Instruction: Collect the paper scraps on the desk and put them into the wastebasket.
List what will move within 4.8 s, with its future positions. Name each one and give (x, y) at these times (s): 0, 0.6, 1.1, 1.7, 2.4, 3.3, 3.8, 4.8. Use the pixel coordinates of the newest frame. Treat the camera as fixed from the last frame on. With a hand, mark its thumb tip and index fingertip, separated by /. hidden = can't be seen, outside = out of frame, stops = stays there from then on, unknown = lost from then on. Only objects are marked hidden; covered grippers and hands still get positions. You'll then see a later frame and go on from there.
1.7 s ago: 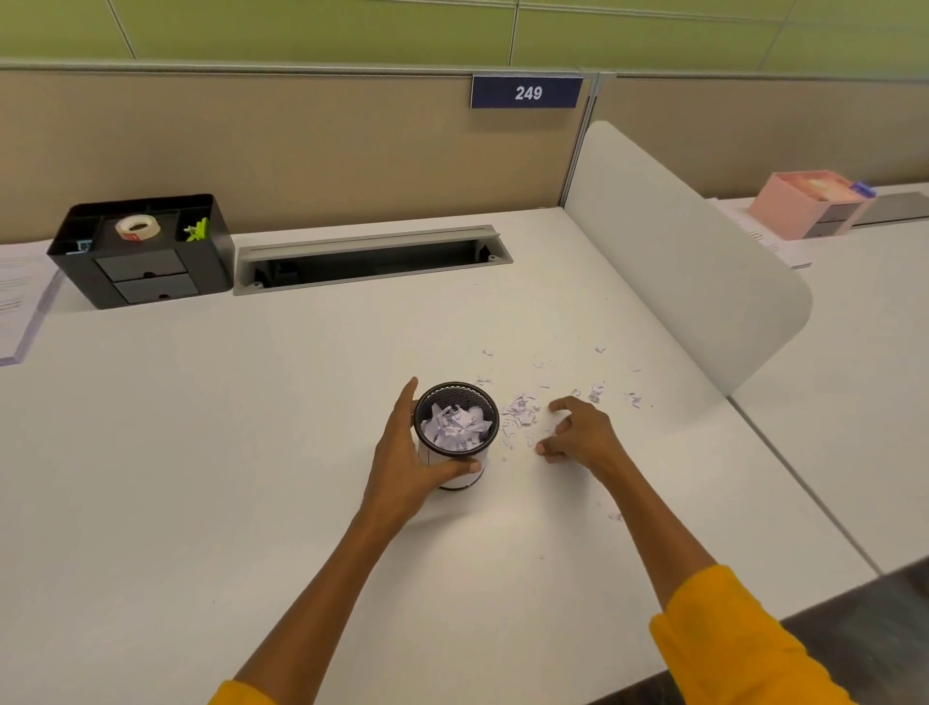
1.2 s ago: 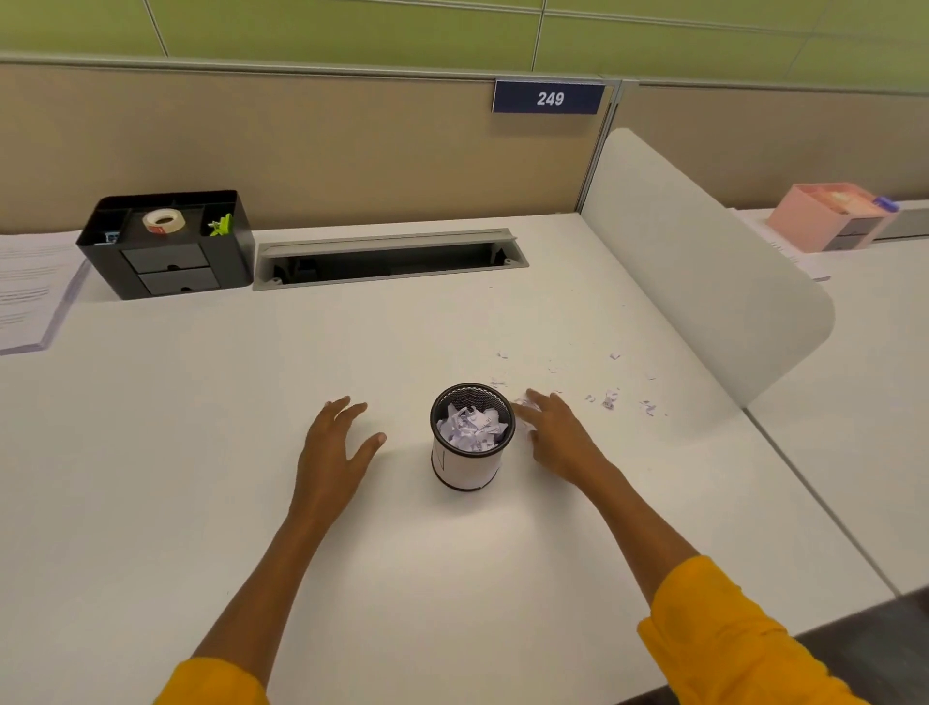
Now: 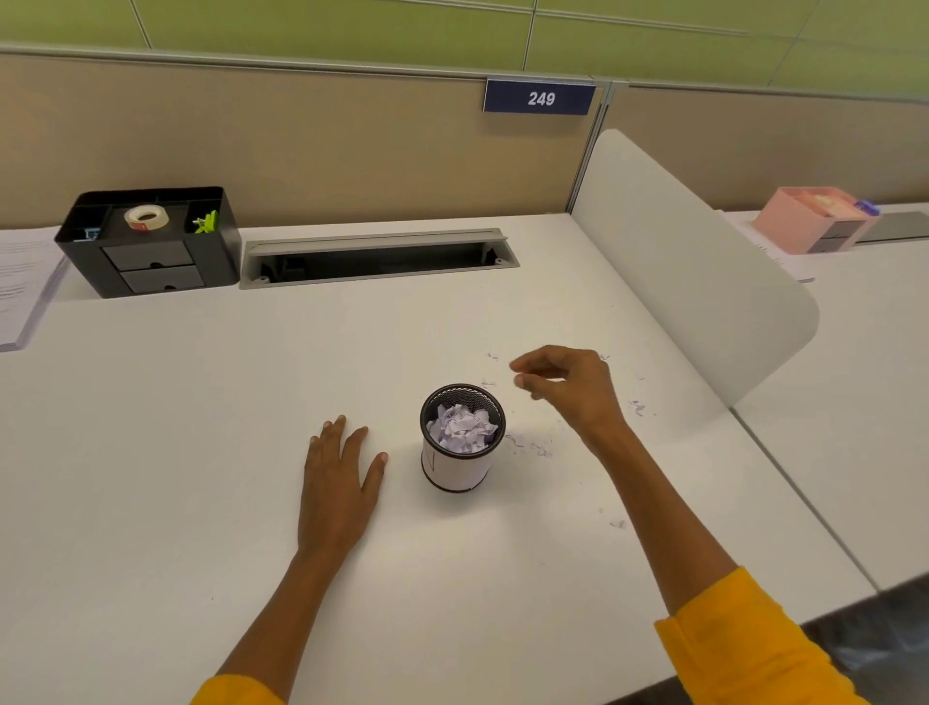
bunch of small paper scraps: (528, 445) (528, 445) (520, 438) (523, 402) (536, 447) (536, 447) (536, 447) (526, 452)
right hand: (522, 381)/(517, 369) (566, 407)/(587, 380) (552, 448)/(526, 414) (525, 403)/(518, 390) (608, 439)/(605, 492) (542, 469)/(521, 501) (561, 447)/(579, 421) (538, 439)/(521, 438)

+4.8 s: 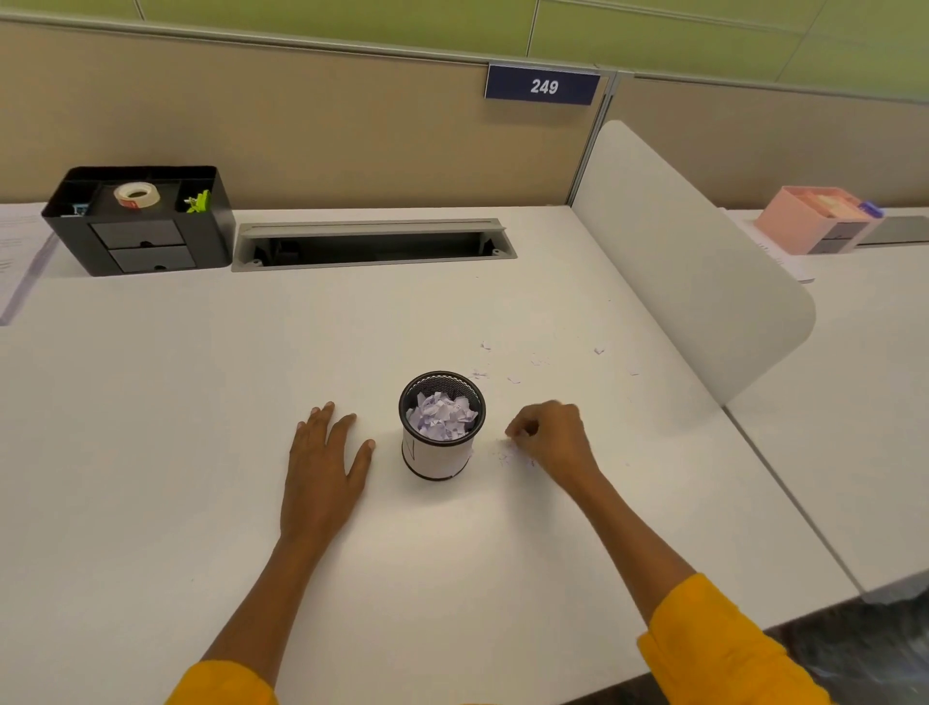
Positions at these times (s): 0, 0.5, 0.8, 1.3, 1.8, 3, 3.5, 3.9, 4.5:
small black mesh wastebasket with white wrap: (440, 424) (440, 424) (440, 424) (413, 406) (396, 401) (428, 401) stops
bunch of small paper scraps: (515, 443) (512, 403) stops
left hand: (364, 444)/(347, 418) (366, 443)/(349, 418) (415, 472)/(382, 394) (443, 433)/(393, 371) (426, 425)/(373, 369) (455, 438)/(414, 369) (386, 442)/(373, 395) (387, 403)/(363, 384) (387, 401)/(359, 380)
right hand: (527, 431)/(510, 429) (470, 390)/(464, 371) (527, 431)/(526, 426) (491, 433)/(484, 435) (479, 394)/(475, 388) (526, 359)/(545, 349) (575, 361)/(621, 347) (566, 343)/(599, 323) (568, 315)/(598, 295)

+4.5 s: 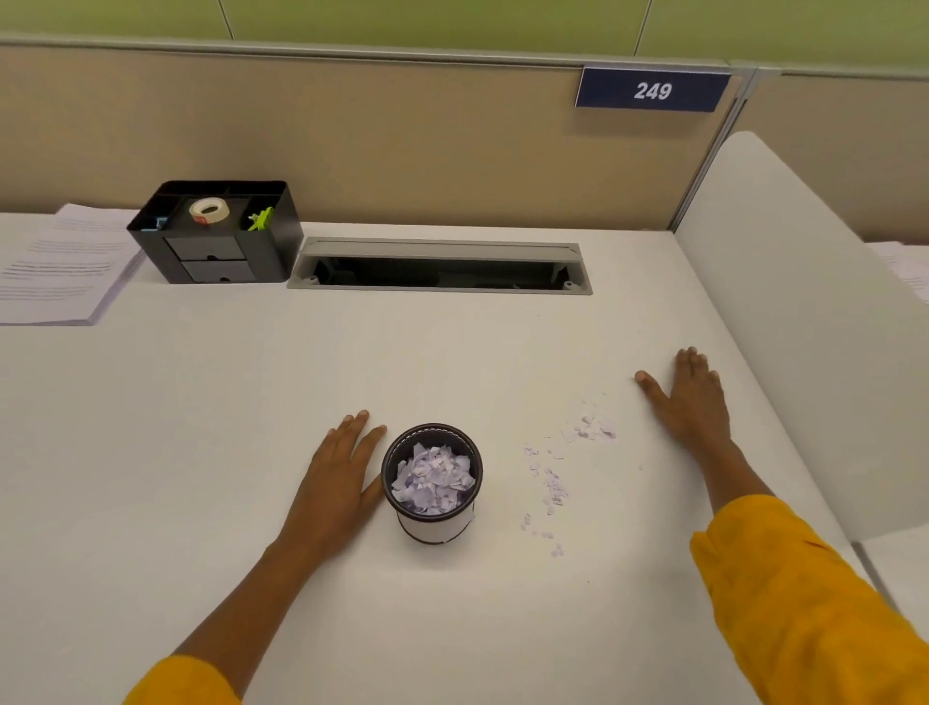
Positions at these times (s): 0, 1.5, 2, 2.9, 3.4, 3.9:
bunch of small paper scraps: (553, 483) (556, 472) (526, 572) hidden hidden hidden
left hand: (391, 470)/(379, 427) (388, 481)/(381, 440) stops
right hand: (644, 377)/(689, 354) (556, 467)/(554, 459) (497, 452)/(484, 432) (493, 546)/(581, 493) (514, 456)/(599, 442) (537, 549)/(525, 501)

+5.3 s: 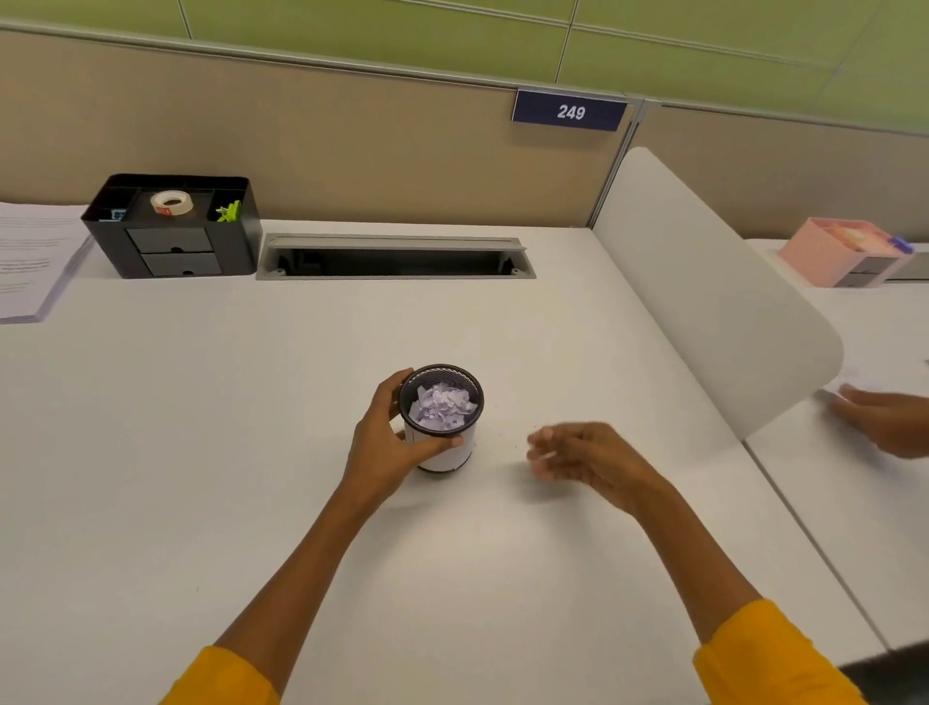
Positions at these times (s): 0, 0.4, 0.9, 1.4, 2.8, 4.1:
small black mesh wastebasket with white wrap: (441, 417) (425, 400) (428, 405) (448, 415) (450, 425) (434, 409)
left hand: (459, 443)/(418, 372) (447, 424)/(396, 362) (451, 430)/(399, 367) (468, 441)/(422, 375) (478, 456)/(432, 381) (458, 435)/(406, 370)
right hand: (542, 438)/(531, 451) (542, 386)/(509, 406) (537, 368)/(511, 382) (498, 451)/(545, 409) (522, 401)/(524, 394) (501, 476)/(492, 424)

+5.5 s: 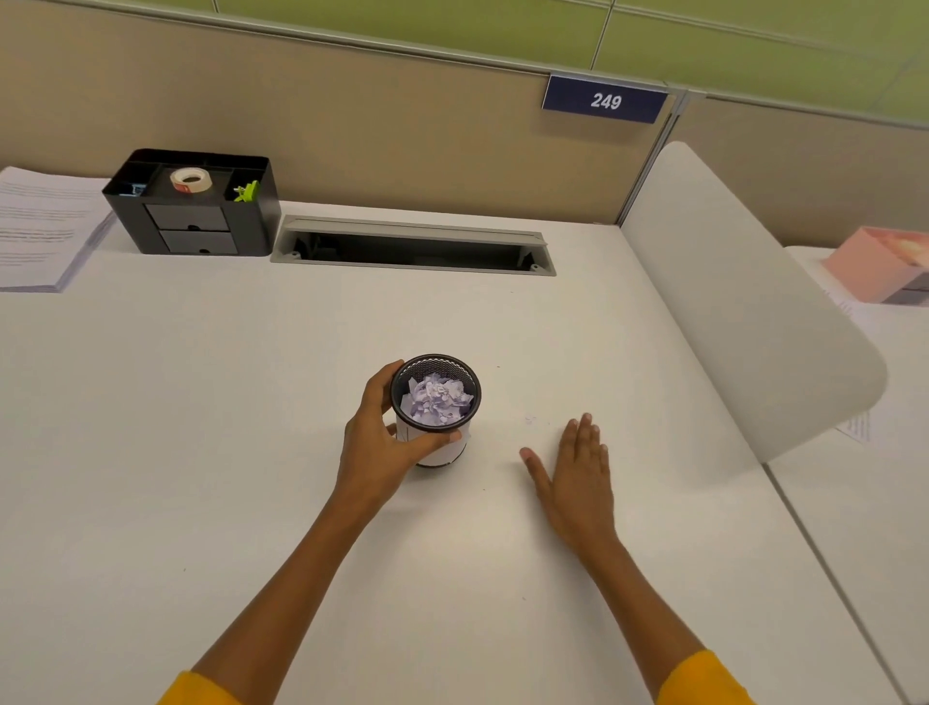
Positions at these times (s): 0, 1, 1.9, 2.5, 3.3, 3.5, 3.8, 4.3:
small black mesh wastebasket with white wrap: (436, 408) (419, 397) (434, 418) (445, 415) (483, 370) (489, 371) (511, 346) (581, 283)
left hand: (456, 440)/(407, 366) (445, 431)/(390, 356) (462, 451)/(414, 369) (470, 449)/(421, 368) (506, 394)/(466, 323) (511, 394)/(474, 321) (511, 381)/(488, 300) (492, 330)/(480, 275)
right hand: (526, 449)/(576, 417) (499, 417)/(494, 405) (498, 382)/(496, 371) (528, 363)/(522, 352) (477, 396)/(503, 318) (491, 402)/(503, 318) (512, 371)/(528, 302) (562, 288)/(600, 269)

